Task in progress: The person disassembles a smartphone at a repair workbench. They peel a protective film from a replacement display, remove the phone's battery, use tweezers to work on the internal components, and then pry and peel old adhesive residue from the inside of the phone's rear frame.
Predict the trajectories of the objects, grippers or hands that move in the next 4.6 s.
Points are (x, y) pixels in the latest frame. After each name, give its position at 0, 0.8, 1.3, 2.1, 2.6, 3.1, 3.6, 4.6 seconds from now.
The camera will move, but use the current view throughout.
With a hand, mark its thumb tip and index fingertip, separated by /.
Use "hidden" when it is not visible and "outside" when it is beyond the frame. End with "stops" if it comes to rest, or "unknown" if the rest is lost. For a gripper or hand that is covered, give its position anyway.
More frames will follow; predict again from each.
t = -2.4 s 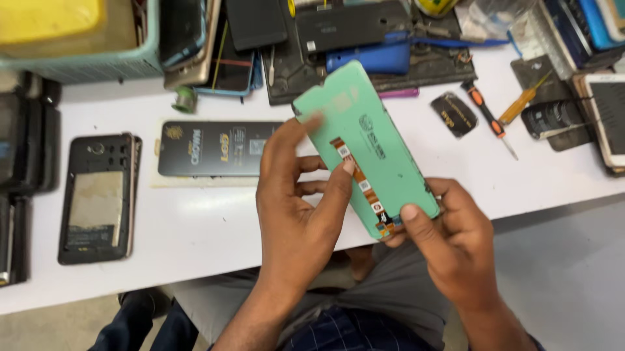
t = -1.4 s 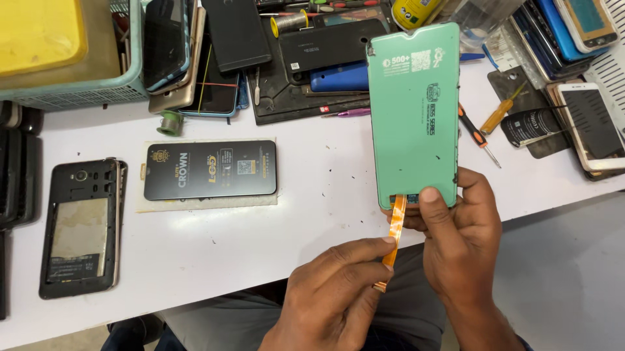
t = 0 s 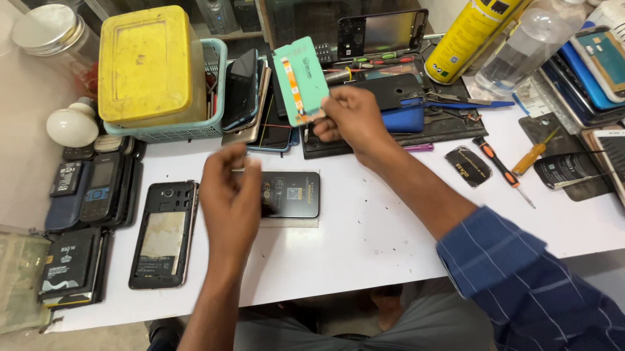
green-backed display panel with orange flex cable: (301, 80) (291, 94) stops
opened smartphone with Crown LCD screen: (278, 194) (278, 194) (269, 193) (277, 193) (289, 195) (289, 199) (289, 200) (303, 194)
left hand: (255, 166)/(244, 148) (245, 231)/(236, 223) (238, 233)/(229, 225) (258, 232)/(255, 224) (261, 238)/(263, 225) (257, 242)/(263, 229) (258, 245)/(265, 233) (294, 211)/(302, 212)
right hand: (323, 100)/(317, 105) (296, 216)/(284, 154) (289, 225)/(273, 173) (291, 219)/(284, 173) (293, 197)/(296, 177) (288, 203)/(289, 184) (286, 205)/(287, 193) (320, 242)/(303, 213)

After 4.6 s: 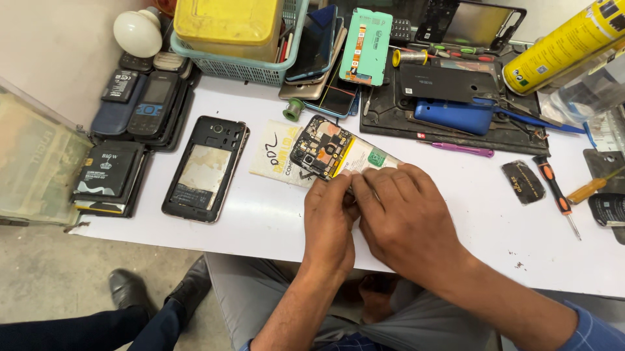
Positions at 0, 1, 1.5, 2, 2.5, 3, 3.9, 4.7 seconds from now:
opened smartphone with Crown LCD screen: (347, 159) (384, 200) (385, 202) (386, 203) (388, 203) (388, 204) (388, 200) (371, 183)
silver phone battery with green pull tab: (365, 162) (394, 216) (394, 222) (397, 224) (398, 223) (398, 224) (400, 215) (384, 197)
left hand: (343, 171)/(349, 174) (389, 208)/(389, 199) (391, 210)/(392, 203) (393, 210)/(392, 203) (394, 210)/(394, 201) (394, 212)/(395, 209) (396, 205)/(396, 193) (340, 173)/(370, 174)
right hand: (367, 207)/(359, 174) (413, 168)/(399, 161) (405, 168)/(395, 166) (409, 162)/(402, 161) (417, 166)/(410, 168) (410, 165)/(403, 167) (422, 164)/(428, 146) (381, 226)/(402, 187)

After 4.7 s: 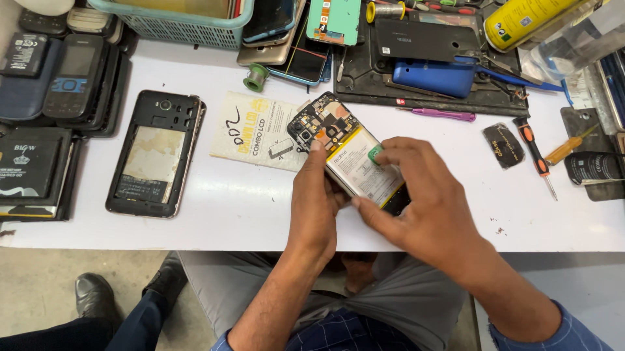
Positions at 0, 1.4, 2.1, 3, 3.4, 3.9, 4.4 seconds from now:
opened smartphone with Crown LCD screen: (350, 156) (333, 148) (334, 150) (337, 163) (338, 164) (338, 164) (337, 171)
silver phone battery with green pull tab: (364, 170) (347, 161) (347, 162) (347, 180) (348, 180) (347, 180) (345, 188)
left hand: (315, 147)/(348, 145) (291, 148)/(339, 126) (293, 154)/(345, 129) (291, 152)/(349, 134) (291, 149)/(353, 135) (287, 143)/(349, 132) (292, 148)/(352, 142)
right hand: (362, 201)/(383, 158) (351, 200)/(358, 187) (352, 201)/(361, 192) (373, 158)/(382, 160) (374, 158)/(382, 161) (372, 161)/(387, 167) (376, 183)/(384, 177)

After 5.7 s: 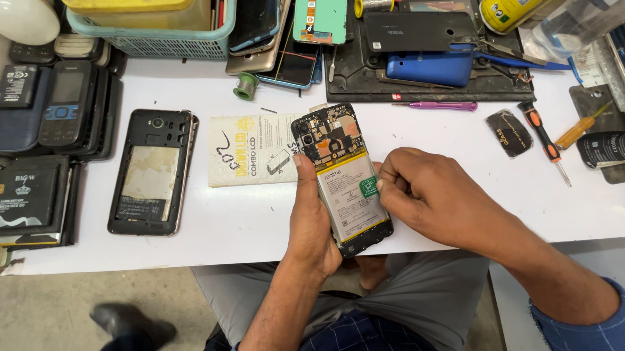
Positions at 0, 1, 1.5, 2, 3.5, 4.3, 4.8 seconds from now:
opened smartphone with Crown LCD screen: (343, 179) (333, 168) (373, 184) (392, 237) (372, 218) (368, 193) (369, 196)
silver phone battery with green pull tab: (352, 197) (349, 182) (397, 180) (398, 223) (372, 200) (362, 175) (361, 183)
left hand: (295, 160)/(363, 157) (289, 159)/(338, 129) (233, 214)/(344, 175) (356, 183)/(426, 204) (331, 183)/(399, 186) (332, 172)/(383, 164) (334, 172)/(381, 171)
right hand: (382, 188)/(388, 187) (380, 198)/(377, 190) (435, 167)/(415, 154) (404, 198)/(381, 188) (382, 138)/(378, 96) (360, 180)/(371, 182) (355, 179)/(352, 159)

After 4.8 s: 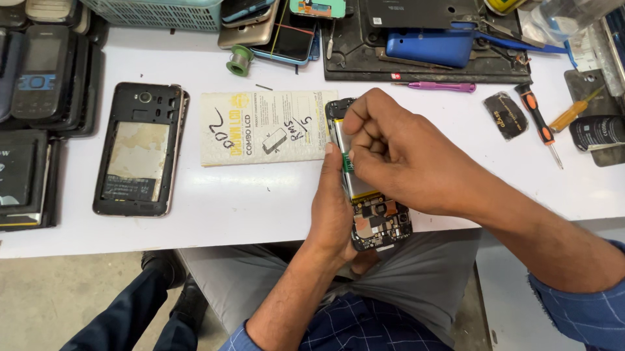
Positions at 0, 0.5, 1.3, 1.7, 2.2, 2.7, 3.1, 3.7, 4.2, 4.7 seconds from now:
opened smartphone with Crown LCD screen: (368, 175) (363, 175) (357, 172) (360, 172) (359, 171) (348, 175) (346, 178) (356, 175) (352, 163) (360, 159)
silver phone battery with green pull tab: (359, 161) (370, 162) (405, 139) (403, 144) (400, 144) (510, 76) (510, 74) (509, 72) (507, 81) (507, 81)
left hand: (332, 150)/(378, 150) (324, 145)/(388, 148) (318, 146)/(373, 144) (320, 142)/(384, 141) (318, 142)/(388, 139) (304, 149)/(363, 138) (307, 153)/(360, 142) (317, 146)/(380, 144) (308, 138)/(369, 127) (321, 132)/(380, 122)
right hand: (355, 155)/(352, 135) (361, 146)/(359, 129) (448, 114)/(428, 106) (434, 133)/(427, 134) (421, 136)/(433, 96) (528, 69)/(549, 41) (528, 77)/(525, 63) (501, 101)/(493, 91) (408, 181)/(411, 164) (406, 177)/(383, 176)

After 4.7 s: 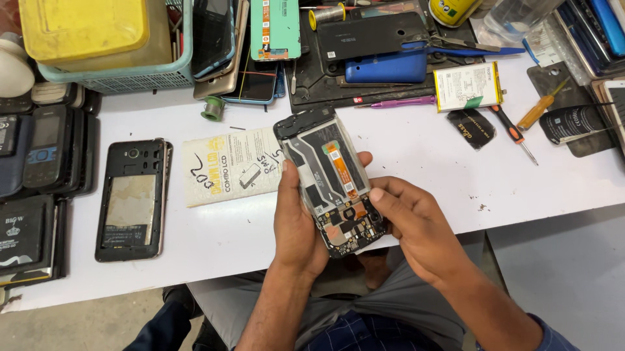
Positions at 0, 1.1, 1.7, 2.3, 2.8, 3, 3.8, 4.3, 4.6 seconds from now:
opened smartphone with Crown LCD screen: (329, 182) (327, 192) (330, 195) (332, 195) (339, 195) (339, 195) (338, 199) (335, 206) (335, 207)
left hand: (285, 163)/(342, 146) (294, 168)/(342, 163) (300, 168)/(346, 169) (304, 171)/(343, 169) (314, 178)/(351, 175) (315, 178)/(352, 175) (297, 174)/(361, 167) (301, 177)/(352, 176) (298, 177)/(349, 176)
right hand: (377, 193)/(359, 194) (355, 212)/(363, 201) (356, 215)/(362, 204) (356, 217)/(364, 205) (363, 220)/(367, 198) (362, 216)/(365, 196) (386, 226)/(384, 206) (366, 230)/(365, 212) (362, 231)/(363, 216)

